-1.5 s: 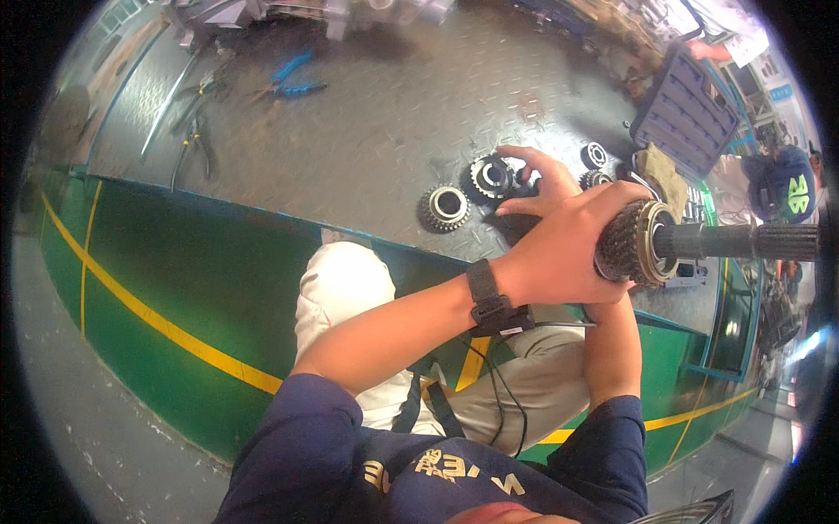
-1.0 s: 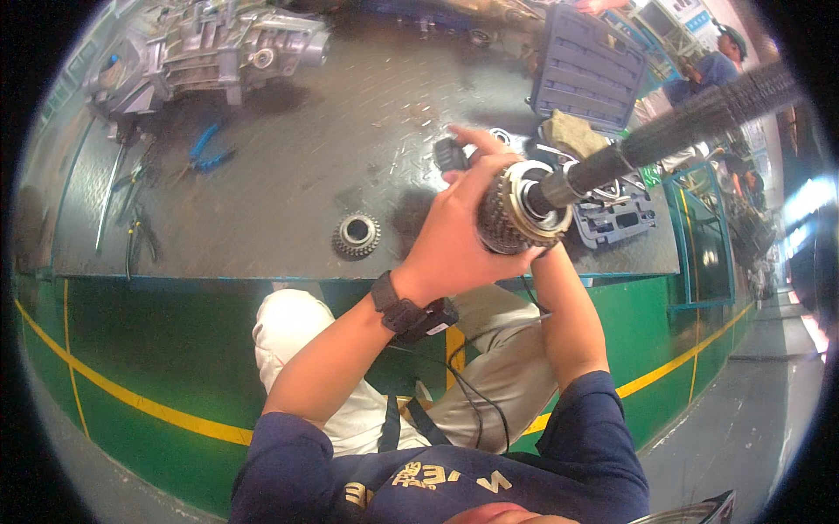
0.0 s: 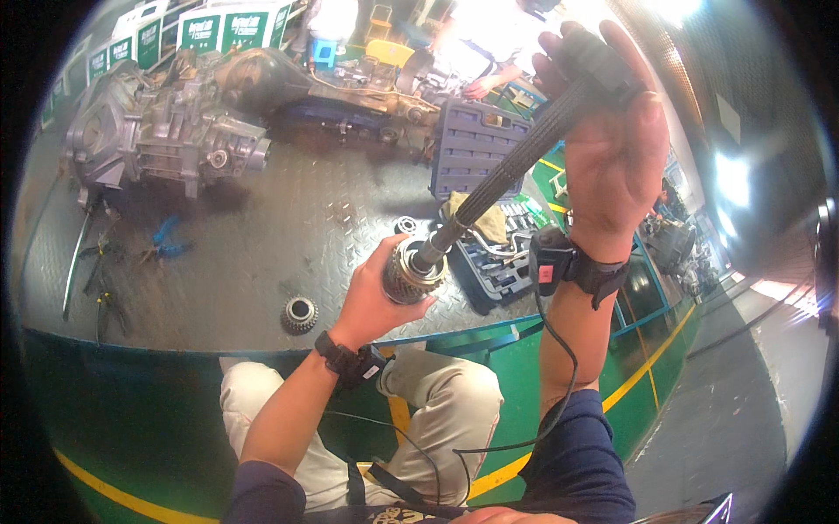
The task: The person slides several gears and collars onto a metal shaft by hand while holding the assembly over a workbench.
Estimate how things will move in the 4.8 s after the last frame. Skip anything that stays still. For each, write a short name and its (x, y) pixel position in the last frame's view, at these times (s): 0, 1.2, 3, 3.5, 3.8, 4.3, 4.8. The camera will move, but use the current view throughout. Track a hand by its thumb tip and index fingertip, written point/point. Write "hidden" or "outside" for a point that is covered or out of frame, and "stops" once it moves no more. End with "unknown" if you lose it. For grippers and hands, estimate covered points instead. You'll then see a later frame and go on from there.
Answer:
splined metal shaft with gear stack: (439, 245) (443, 237) (451, 242) (429, 231) (437, 242) (449, 239) (457, 231)
dark gear with splined bore: (596, 68) (606, 46) (468, 221) hidden hidden hidden hidden
right hand: (655, 91)/(602, 28) (644, 60)/(594, 15) (462, 224)/(462, 195) unknown

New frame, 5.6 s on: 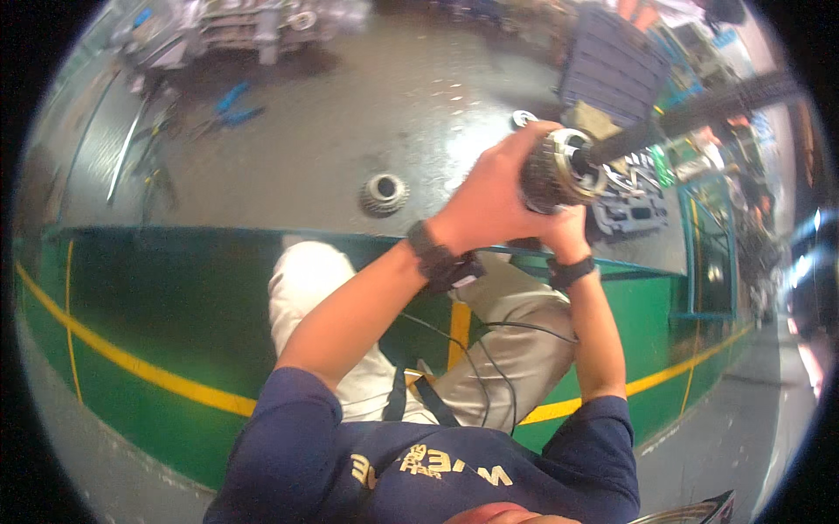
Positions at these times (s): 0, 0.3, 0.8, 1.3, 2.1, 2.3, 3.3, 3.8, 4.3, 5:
splined metal shaft with gear stack: (600, 153) (615, 148) (567, 151) (560, 133) (584, 158) (531, 136) (529, 134) (534, 148) (548, 139) (563, 142)
dark gear with splined bore: hidden hidden (724, 102) (800, 142) hidden (749, 152) (555, 203) stops
large steel helical gear: hidden hidden hidden hidden hidden (564, 159) (544, 154) (564, 144) hidden (716, 103)
left hand: (563, 217)/(556, 131) (575, 214)/(568, 132) (555, 213)/(546, 131) (549, 209)/(540, 127) (564, 224)/(562, 140) (539, 215)/(535, 133) (536, 212)/(528, 130) (543, 214)/(537, 133) (545, 211)/(537, 133) (550, 210)/(539, 129)
right hand: (520, 199)/(527, 167) (554, 187)/(562, 160) (752, 114)/(708, 64) unknown

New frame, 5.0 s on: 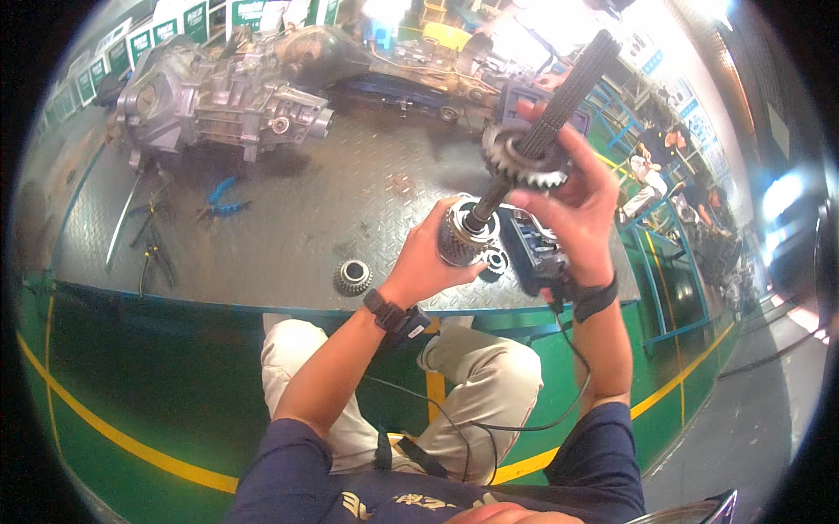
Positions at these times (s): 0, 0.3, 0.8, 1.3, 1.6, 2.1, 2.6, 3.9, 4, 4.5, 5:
splined metal shaft with gear stack: (484, 210) (499, 185) (497, 188) (490, 203) (506, 210) (489, 207) (440, 197) (516, 216) (499, 224) (504, 232) (494, 211)
large steel helical gear: (527, 155) (473, 196) (457, 201) (495, 159) (651, 49) (558, 180) (509, 230) hidden hidden (496, 220) (496, 220)
steel gear with raised hub: (353, 276) (353, 276) (353, 276) (353, 276) (353, 276) (353, 276) (353, 276) (353, 276) (353, 276) (390, 252) (580, 117)
left hand: (482, 266)/(464, 204) (480, 262)/(459, 202) (483, 256)/(460, 200) (482, 261)/(463, 201) (488, 266)/(471, 204) (483, 267)/(466, 204) (459, 257)/(451, 210) (493, 266)/(474, 201) (487, 273)/(468, 203) (495, 278)/(481, 207) (490, 268)/(472, 206)
right hand: (513, 181)/(543, 93) (468, 234)/(487, 157) (464, 237)/(486, 166) (512, 186)/(547, 111) (669, 54)/(651, 19) (555, 171)/(559, 161) (489, 224)/(505, 222) (393, 284)/(351, 249) (387, 296)/(341, 265) (400, 269)/(379, 243) (604, 104)/(571, 92)

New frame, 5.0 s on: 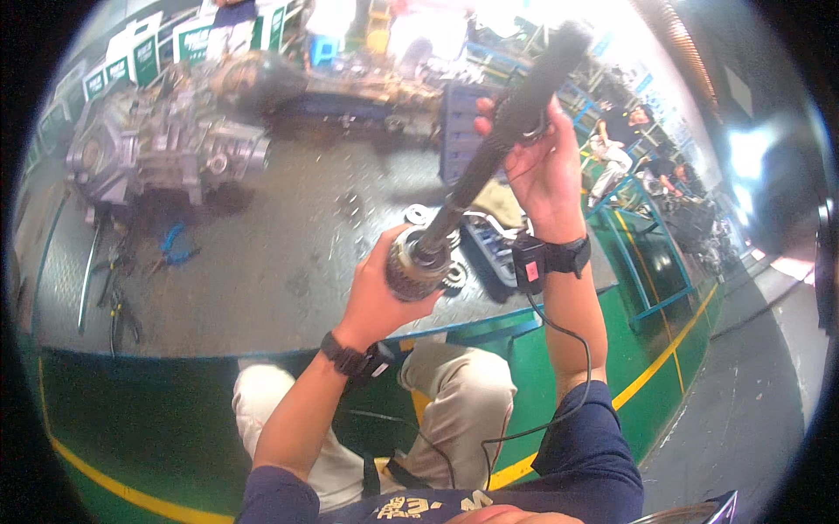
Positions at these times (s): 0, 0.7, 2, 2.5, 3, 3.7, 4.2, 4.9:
splined metal shaft with gear stack: (437, 233) (434, 230) (435, 202) (417, 215) (411, 227) (426, 232) (433, 232) (444, 232)
steel gear with raised hub: (520, 121) (468, 157) (419, 218) (412, 225) (414, 239) (422, 242) (426, 244) (432, 247)
small steel sleeve collar: hidden hidden hidden hidden hidden (631, 120) (549, 165) (448, 225)
left hand: (438, 293)/(412, 231) (439, 284)/(413, 222) (435, 280)/(402, 218) (430, 285)/(395, 221) (431, 298)/(383, 213) (437, 297)/(394, 213) unknown
right hand: (548, 102)/(510, 93) (483, 187)/(479, 94) (462, 233)/(449, 187) (492, 222)/(467, 216) (452, 237)/(454, 233) (595, 128)/(601, 111) (607, 51)/(597, 8) (442, 234)/(431, 211)

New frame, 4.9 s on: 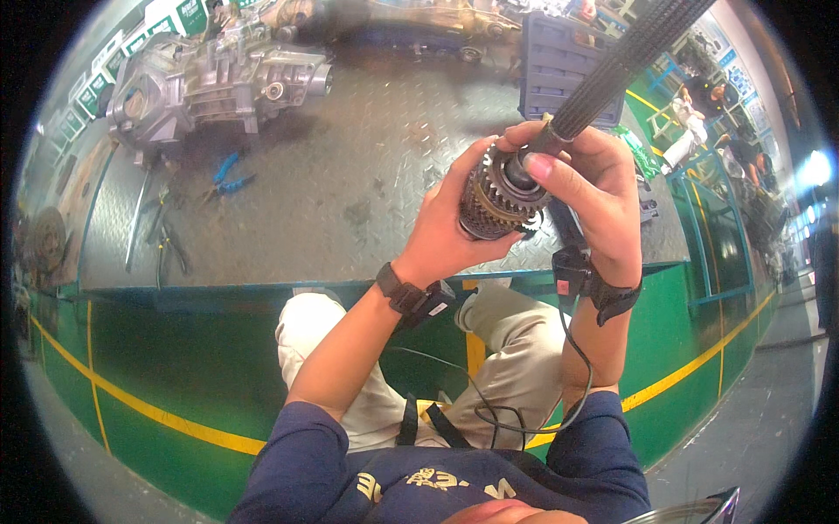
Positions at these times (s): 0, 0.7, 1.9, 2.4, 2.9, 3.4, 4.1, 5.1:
splined metal shaft with gear stack: (528, 165) (507, 156) (430, 140) (440, 139) (478, 150) (464, 142) (474, 144) (474, 144)
dark gear with splined bore: (532, 223) (532, 223) (533, 216) (528, 210) (557, 189) (575, 187) (558, 189) (534, 213)
steel gear with raised hub: (514, 179) (503, 162) (433, 152) (444, 152) (476, 161) (463, 154) (473, 155) (473, 154)
small steel sleeve collar: (537, 155) (509, 149) (430, 137) (441, 138) (478, 150) (464, 142) (474, 144) (474, 144)
left hand: (518, 243)/(480, 140) (513, 230)/(474, 136) (467, 219)/(444, 157) (475, 222)/(440, 154) (502, 232)/(456, 144) (497, 228)/(450, 151) (500, 230)/(458, 146) (500, 230)/(455, 144)
right hand: (530, 164)/(517, 135) (510, 200)/(519, 129) (522, 220)/(537, 200) (514, 227)/(531, 192) (567, 185)/(544, 168) (589, 177)/(557, 165) (569, 175)/(538, 172) (517, 217)/(529, 188)

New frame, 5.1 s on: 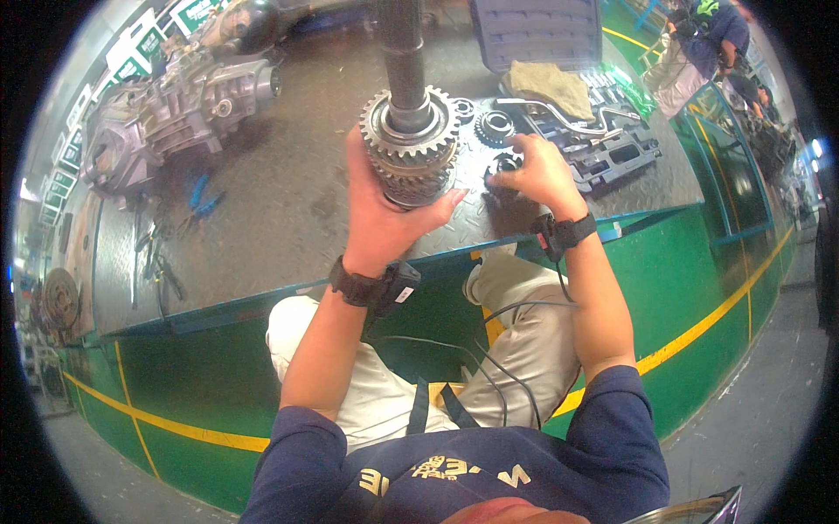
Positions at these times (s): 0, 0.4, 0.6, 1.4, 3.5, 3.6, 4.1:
splined metal shaft with gear stack: (408, 111) (431, 113) (425, 114) (432, 111) (460, 92) (453, 93) (451, 100)
steel gear with raised hub: (409, 123) (429, 126) (423, 126) (431, 119) (421, 125) (419, 123) (446, 120)
small steel sleeve collar: (408, 111) (431, 113) (425, 114) (432, 111) (455, 104) (450, 103) (448, 108)
left hand: (459, 200)/(388, 117) (466, 201)/(395, 113) (463, 201)/(394, 112) (467, 199)/(397, 109) (464, 192)/(405, 113) stops
right hand: (498, 178)/(507, 144) (491, 134)/(504, 111) (485, 138)/(499, 113) (473, 134)/(464, 66) (408, 178)/(414, 72) (434, 166)/(424, 75) (601, 98)/(506, 89)

